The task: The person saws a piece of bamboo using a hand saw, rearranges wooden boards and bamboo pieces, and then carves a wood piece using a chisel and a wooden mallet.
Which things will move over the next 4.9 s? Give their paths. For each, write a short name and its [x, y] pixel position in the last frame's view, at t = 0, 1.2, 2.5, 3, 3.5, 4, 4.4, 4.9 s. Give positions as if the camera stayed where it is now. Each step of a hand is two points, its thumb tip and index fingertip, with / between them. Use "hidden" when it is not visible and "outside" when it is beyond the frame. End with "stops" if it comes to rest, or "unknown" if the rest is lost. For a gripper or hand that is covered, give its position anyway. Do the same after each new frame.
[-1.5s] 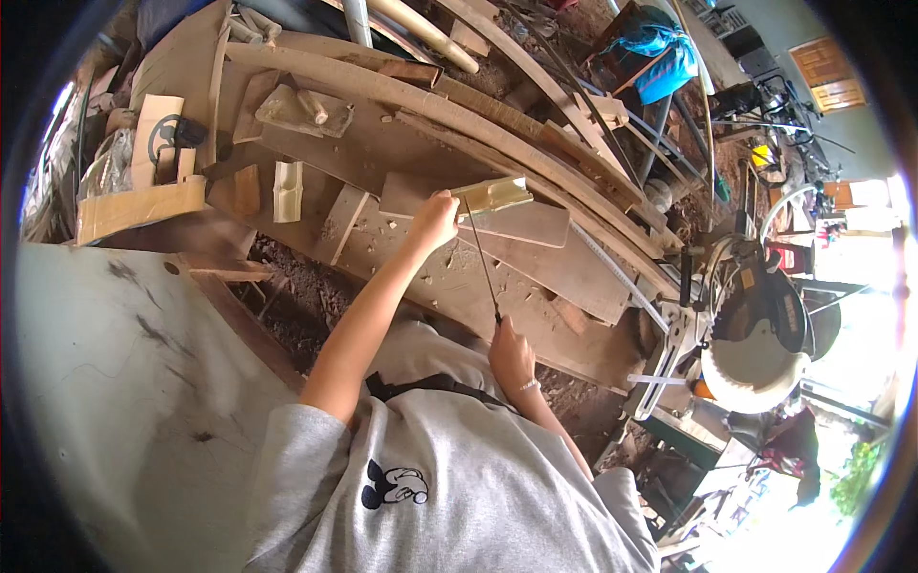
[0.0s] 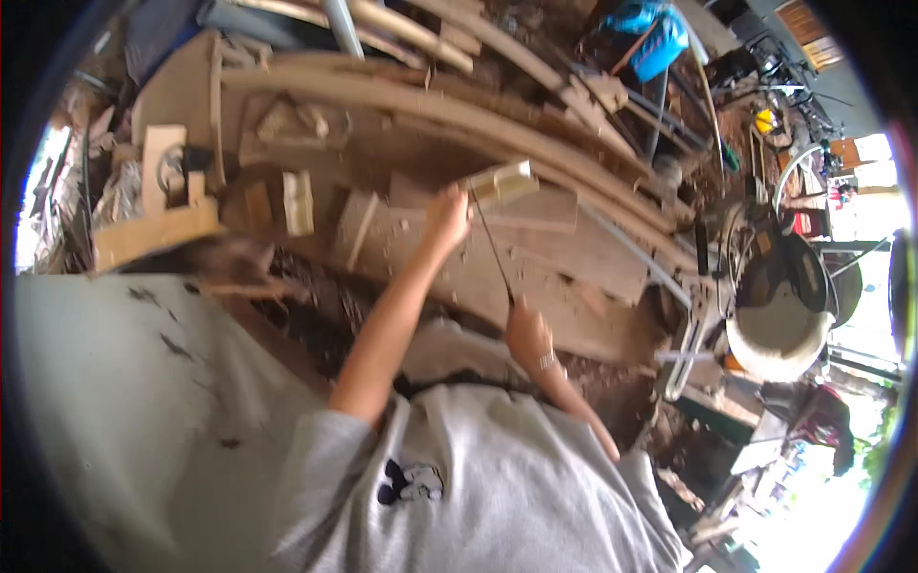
hand saw with black handle: [496, 258] [507, 275] [509, 271] [506, 267] [510, 258] [509, 259] [508, 263] [503, 253]
right hand: [511, 309]/[518, 305] [529, 333]/[534, 332] [530, 329]/[534, 329] [528, 325]/[532, 326] [532, 322]/[535, 322] [537, 315]/[541, 317] [534, 317]/[539, 317] [529, 309]/[532, 307]

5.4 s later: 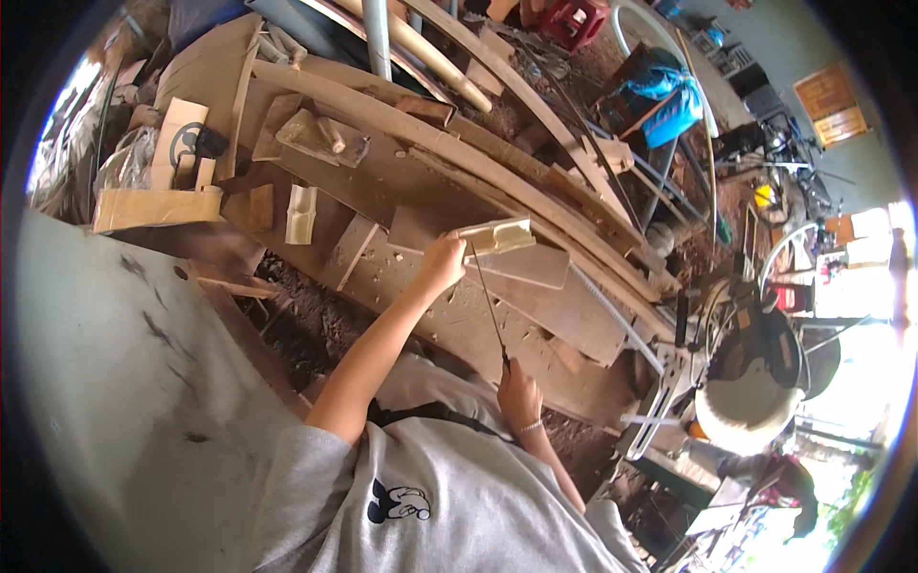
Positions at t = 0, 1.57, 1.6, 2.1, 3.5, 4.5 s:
right hand: [505, 365]/[509, 365] [501, 368]/[505, 364] [503, 374]/[508, 369] [515, 382]/[519, 384] [504, 363]/[509, 362] [501, 360]/[504, 359]

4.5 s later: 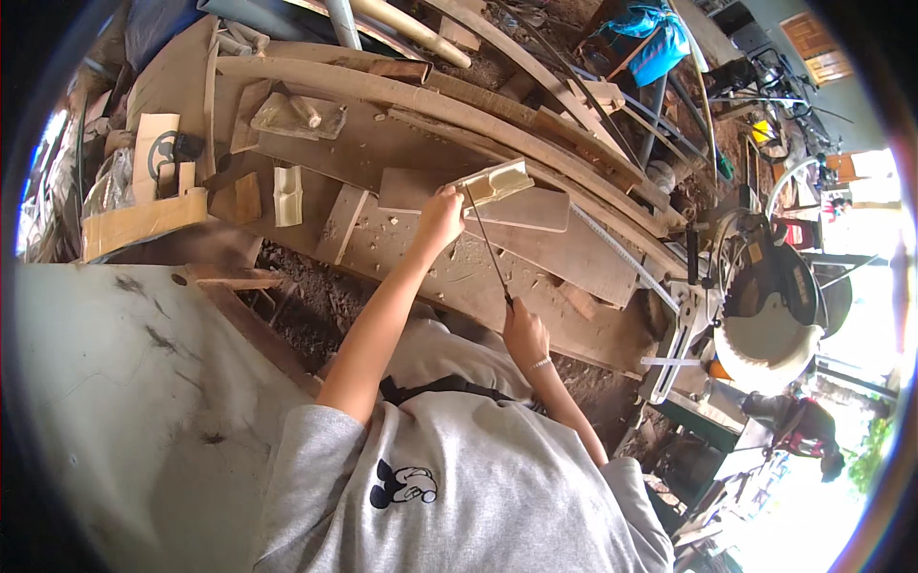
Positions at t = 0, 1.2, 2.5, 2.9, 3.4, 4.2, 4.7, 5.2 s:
hand saw with black handle: [492, 254] [498, 264] [498, 272] [525, 258] [489, 234] [480, 235] [481, 227] [478, 228]
left hand: [461, 211]/[457, 208] [464, 206]/[458, 206] [464, 209]/[458, 208] [463, 218]/[456, 204] [461, 210]/[452, 176] [458, 210]/[454, 179] [460, 212]/[457, 186] [460, 210]/[458, 188]
right hand: [510, 314]/[514, 313] [514, 322]/[519, 321] [513, 326]/[518, 327] [536, 319]/[543, 315] [504, 289]/[511, 284] [489, 293]/[496, 289] [489, 281]/[495, 278] [481, 282]/[487, 280]

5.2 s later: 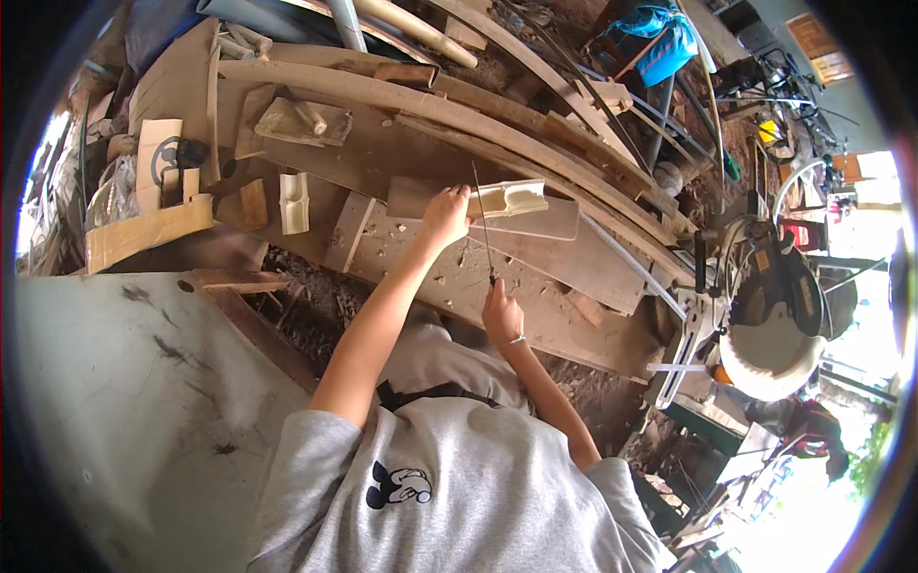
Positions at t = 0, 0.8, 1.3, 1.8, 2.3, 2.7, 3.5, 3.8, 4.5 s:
split bamboo piece: [503, 201] [504, 189] [659, 523] [659, 523] [659, 523] [506, 210] [486, 208] [486, 202] [434, 208]
hand saw with black handle: [486, 235] [489, 222] [483, 227] [493, 228] [491, 229] [490, 251] [493, 275] [495, 253] [499, 237]
left hand: [468, 217]/[466, 195] [470, 211]/[462, 194] [245, 505]/outside outside unknown
right hand: [490, 290]/[496, 288] [498, 277]/[503, 277] [495, 276]/[499, 275] [502, 275]/[507, 276] [499, 276]/[504, 278] [502, 290]/[508, 291] [503, 302]/[505, 295] [521, 301]/[521, 288] [562, 250]/[552, 233]

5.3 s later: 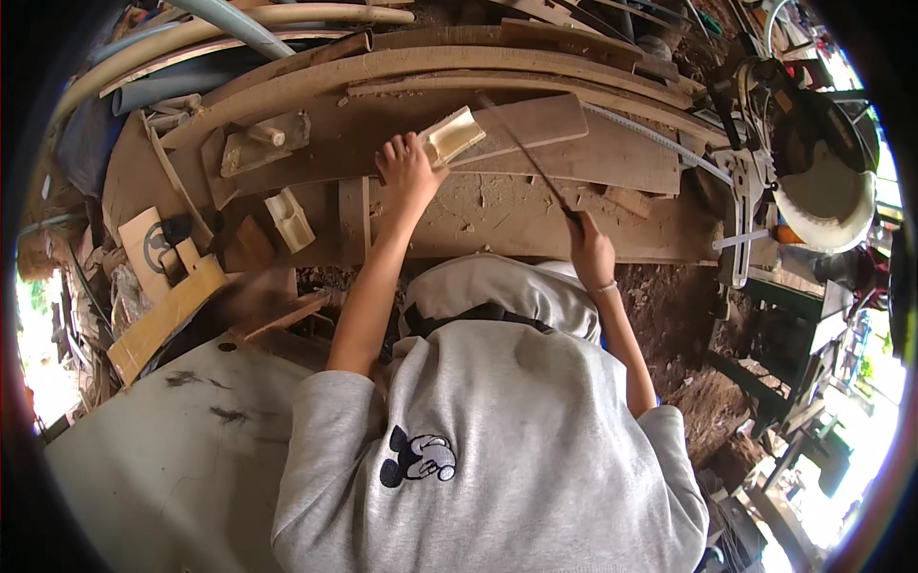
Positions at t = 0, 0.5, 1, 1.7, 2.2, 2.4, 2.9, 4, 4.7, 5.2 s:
hand saw with black handle: [536, 168] [507, 180] [501, 179] [502, 175] [495, 146] [488, 147] [488, 160] [494, 157] [484, 144] [483, 143]
left hand: [447, 167]/[414, 139] [461, 150]/[425, 119] [460, 148]/[429, 120] [459, 146]/[427, 119] [458, 146]/[427, 119] [461, 148]/[430, 121] [464, 151]/[431, 123] [471, 150]/[441, 123] stops
right hand: [572, 223]/[575, 218] [541, 234]/[547, 233] [536, 235]/[542, 234] [537, 226]/[544, 222] [525, 199]/[533, 202] [520, 200]/[528, 204] [520, 206]/[526, 204] [527, 209]/[533, 207] [516, 188]/[526, 189] [514, 188]/[523, 189]

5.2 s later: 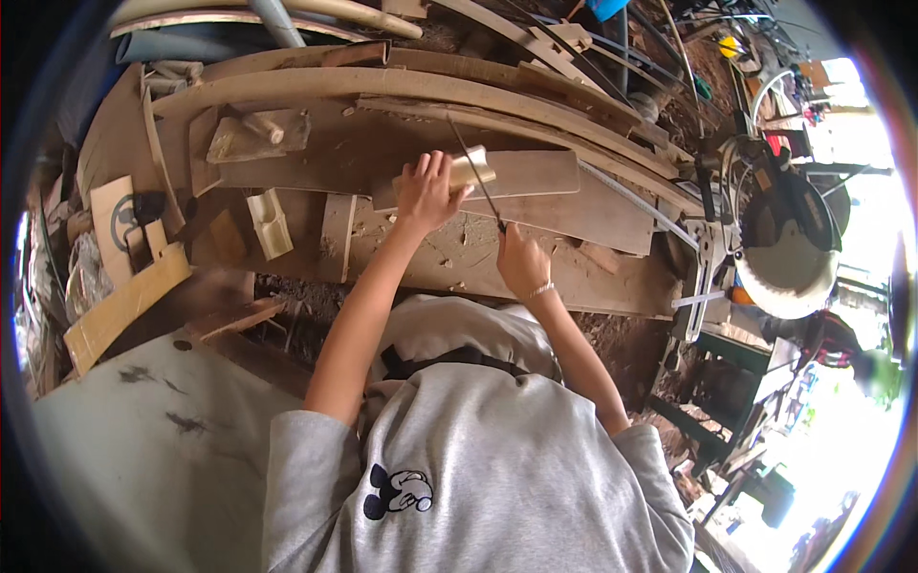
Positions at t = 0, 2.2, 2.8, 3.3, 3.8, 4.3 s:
split bamboo piece: [450, 175] [468, 185] [462, 204] [432, 174] [434, 180] [445, 180]
hand saw with black handle: [482, 185] [495, 187] [498, 207] [576, 233] [513, 233] [500, 241]
left hand: [473, 188]/[451, 158] [485, 199]/[467, 170] [473, 186]/[440, 217] [447, 194]/[431, 173] [438, 197]/[433, 182] [440, 156]/[431, 157]
right hand: [504, 234]/[512, 237] [504, 246]/[511, 245] [519, 268]/[525, 262] [568, 296]/[570, 296] [529, 292]/[535, 292] [523, 303]/[530, 302]

